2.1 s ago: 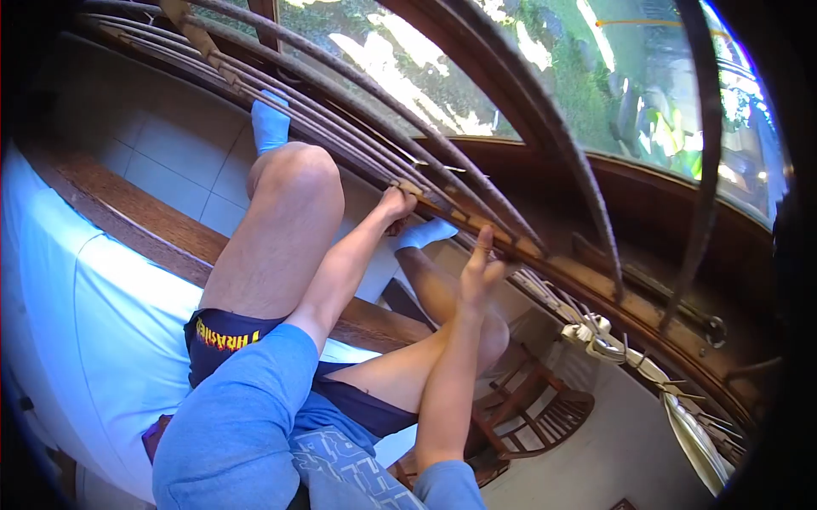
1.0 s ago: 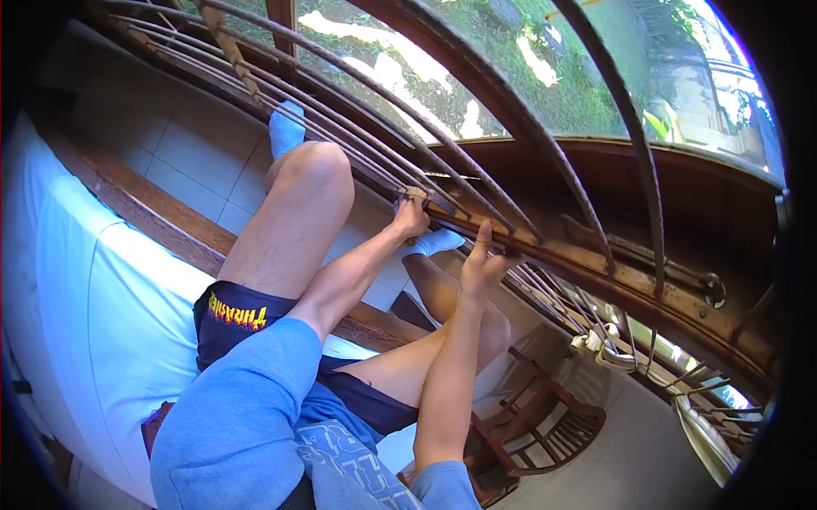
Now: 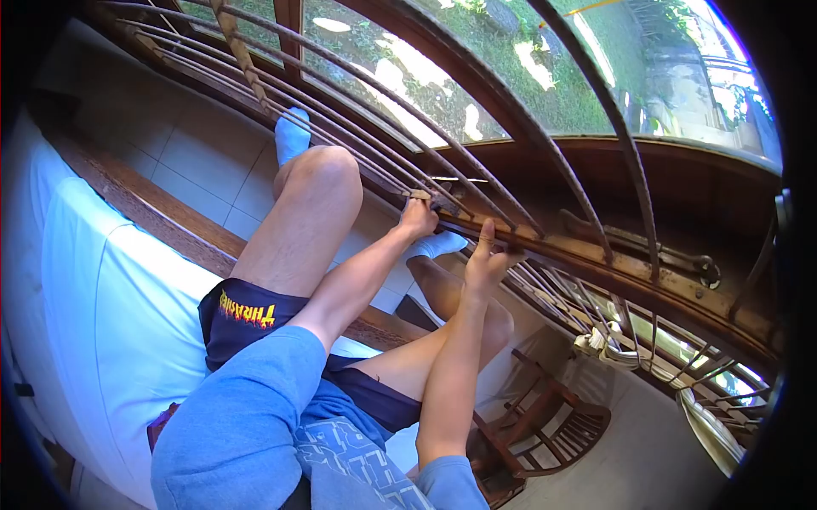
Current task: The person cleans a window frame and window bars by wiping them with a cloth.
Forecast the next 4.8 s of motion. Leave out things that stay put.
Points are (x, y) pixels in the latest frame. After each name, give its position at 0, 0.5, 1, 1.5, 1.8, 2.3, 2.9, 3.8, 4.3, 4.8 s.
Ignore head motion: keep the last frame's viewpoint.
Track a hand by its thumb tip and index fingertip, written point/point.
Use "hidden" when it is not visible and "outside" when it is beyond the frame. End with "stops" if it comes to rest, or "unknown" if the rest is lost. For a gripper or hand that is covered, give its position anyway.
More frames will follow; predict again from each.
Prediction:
red and grey checked cloth: (425, 205) (435, 204) (434, 205) (443, 207) (443, 208) (419, 246) (450, 253) (465, 200) (459, 200) (453, 199)
left hand: (427, 217)/(436, 203) (436, 216)/(449, 202) (428, 219)/(441, 209) (438, 219)/(455, 210) (439, 219)/(460, 213) (416, 226)/(421, 212) (471, 238)/(473, 222) (476, 182)/(473, 178) (471, 188)/(453, 181) (469, 190)/(457, 186)
right hand: (488, 225)/(520, 241) (488, 220)/(520, 238) (487, 221)/(519, 238) (489, 220)/(513, 238) (484, 217)/(516, 240) (482, 236)/(515, 232) (433, 283)/(462, 246) (455, 262)/(460, 248) (432, 253)/(441, 240) (432, 248)/(441, 235)

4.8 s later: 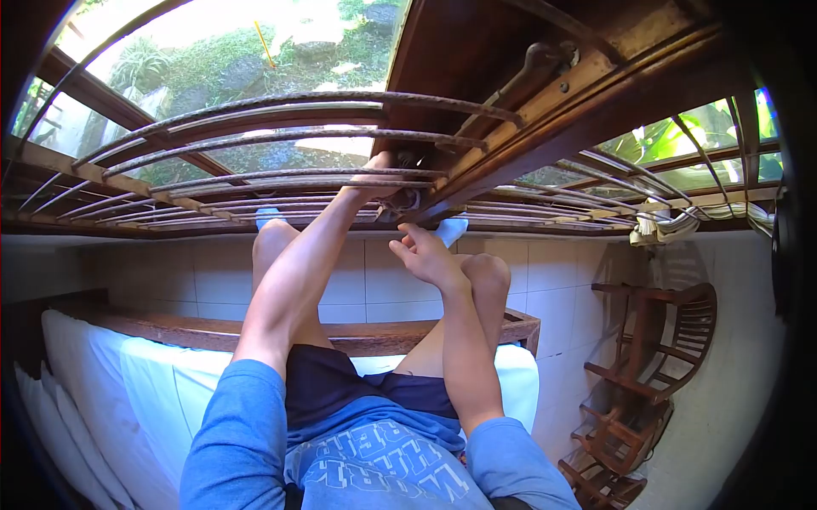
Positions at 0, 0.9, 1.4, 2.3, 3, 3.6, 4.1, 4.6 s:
red and grey checked cloth: (400, 196) (412, 186) (414, 185) (416, 190) (418, 184) (419, 181) (416, 190) (413, 193)
left hand: (404, 182)/(397, 185) (407, 205)/(413, 189) (410, 209)/(420, 192) (402, 214)/(415, 198) (409, 209)/(419, 194) (415, 204)/(425, 185) (409, 211)/(418, 196) (409, 217)/(416, 205)
right hand: (394, 246)/(402, 231) (501, 220)/(505, 216) (489, 234)/(503, 222) (445, 224)/(450, 218) (484, 231)/(488, 237) (473, 231)/(480, 237) (467, 229)/(472, 236) (457, 228)/(466, 233)

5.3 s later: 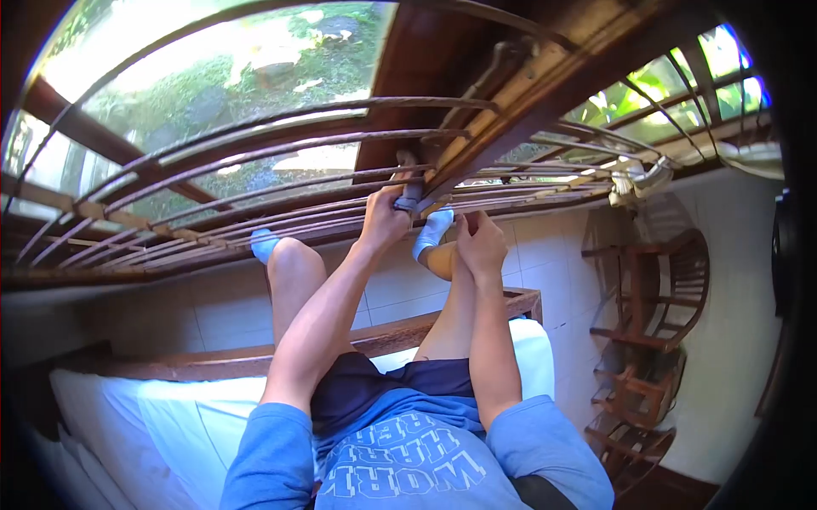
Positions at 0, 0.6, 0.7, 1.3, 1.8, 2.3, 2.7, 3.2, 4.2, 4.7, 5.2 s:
red and grey checked cloth: (410, 186) (405, 194) (402, 187) (404, 185) (409, 223) (414, 206) (414, 196) (404, 199) (395, 163) (406, 152) (411, 156)
left hand: (402, 209)/(409, 194) (407, 207)/(413, 192) (405, 202)/(409, 190) (404, 193)/(409, 177) (397, 239)/(404, 223) (412, 208)/(413, 194) (415, 195)/(413, 180) (396, 208)/(401, 196) (379, 146)/(375, 154) (404, 143)/(396, 148) (416, 152)/(416, 163)
right hand: (464, 219)/(469, 225) (476, 226)/(480, 231) (479, 228)/(482, 232) (479, 225)/(482, 230) (476, 225)/(479, 231) (478, 221)/(480, 228) (475, 222)/(477, 228) (475, 218)/(477, 223) (478, 222)/(479, 226) (469, 217)/(471, 222) (461, 216)/(462, 221)

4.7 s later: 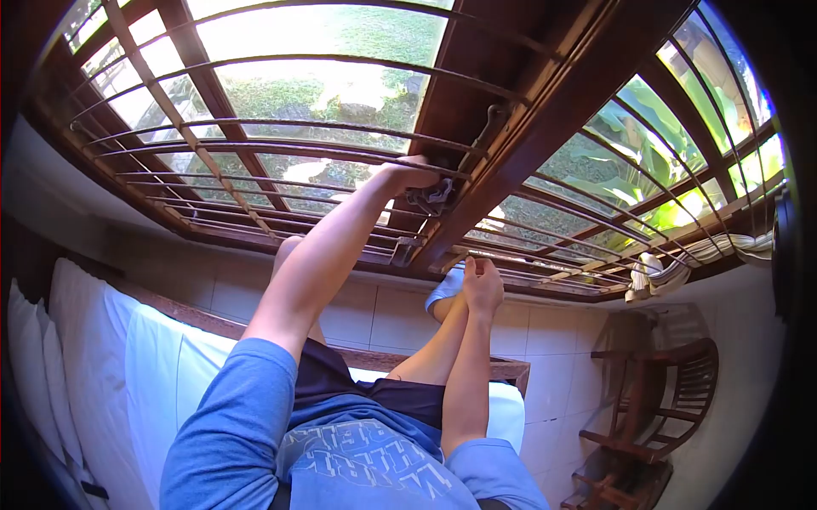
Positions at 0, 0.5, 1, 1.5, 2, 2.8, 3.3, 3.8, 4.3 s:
left hand: (431, 184)/(425, 189) (440, 195)/(439, 205) (432, 183)/(431, 184) (438, 189)/(431, 190) (437, 187)/(434, 192) (440, 181)/(438, 183) (443, 174)/(440, 176) (439, 185)/(435, 187) (439, 178)/(444, 177)

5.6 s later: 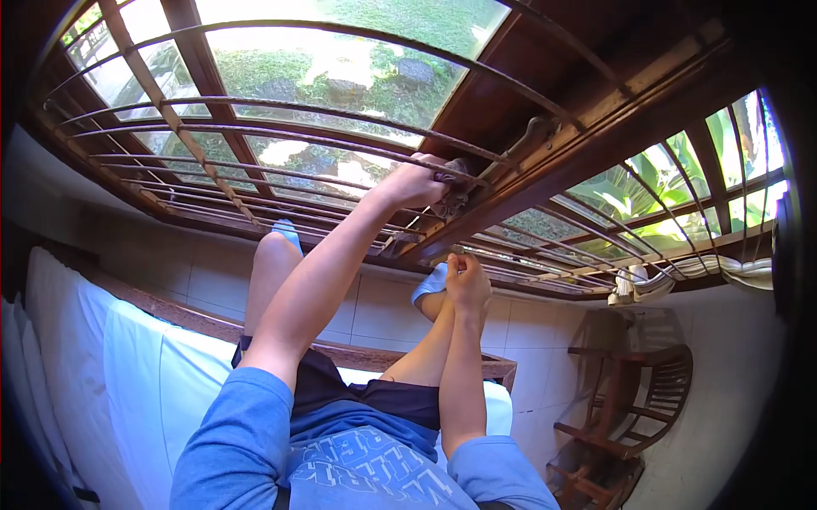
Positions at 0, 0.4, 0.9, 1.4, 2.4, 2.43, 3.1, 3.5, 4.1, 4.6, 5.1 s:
red and grey checked cloth: (452, 187) (455, 189) (452, 192) (451, 189) (463, 174) (464, 172) (473, 155) (459, 164) (454, 172) (448, 174) (399, 227)
left hand: (441, 185)/(450, 180) (446, 189)/(472, 174) (437, 190)/(461, 176) (435, 189)/(456, 177) (457, 176)/(473, 166) (461, 173)/(477, 163) (466, 153)/(479, 146) (458, 170)/(466, 167) (451, 169)/(460, 171) (445, 173)/(452, 172) (387, 216)/(391, 204)
right hand: (454, 258)/(457, 263) (454, 259)/(457, 265) (453, 259)/(457, 264) (451, 259)/(455, 265) (451, 259)/(456, 265) (451, 259)/(456, 265) (458, 259)/(463, 265) (448, 258)/(454, 263) (448, 259)/(453, 263) (451, 260)/(456, 264) (465, 269)/(468, 276)

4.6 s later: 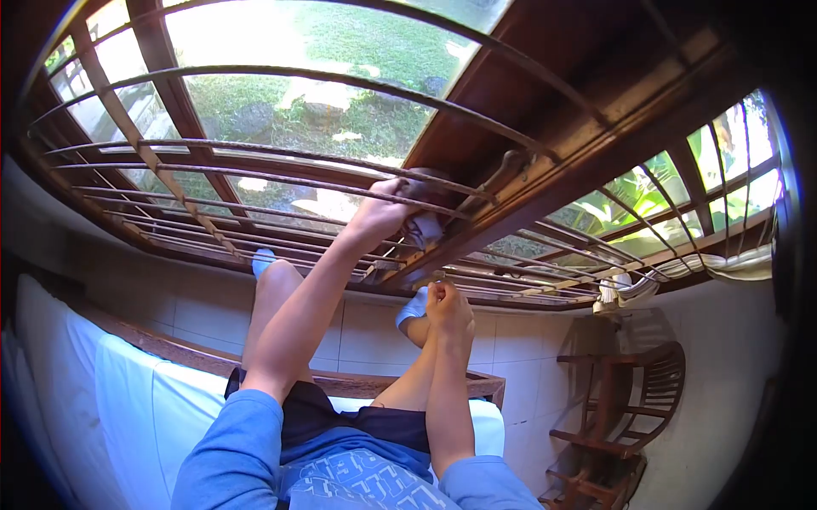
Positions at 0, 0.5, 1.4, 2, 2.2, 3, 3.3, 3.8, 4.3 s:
red and grey checked cloth: (425, 207) (379, 263) (479, 141) (477, 146) (482, 151) (471, 162) (482, 166) stops
left hand: (422, 207)/(429, 205) (367, 254)/(370, 241) (467, 133)/(465, 126) (468, 144)/(463, 145) (480, 149)/(474, 146) (462, 167)/(458, 159) (472, 172)/(475, 164) (473, 169)/(478, 161) (473, 166)/(481, 160)
right hand: (433, 288)/(438, 291) (447, 295)/(450, 302) (439, 292)/(441, 299) (431, 287)/(435, 292) stops

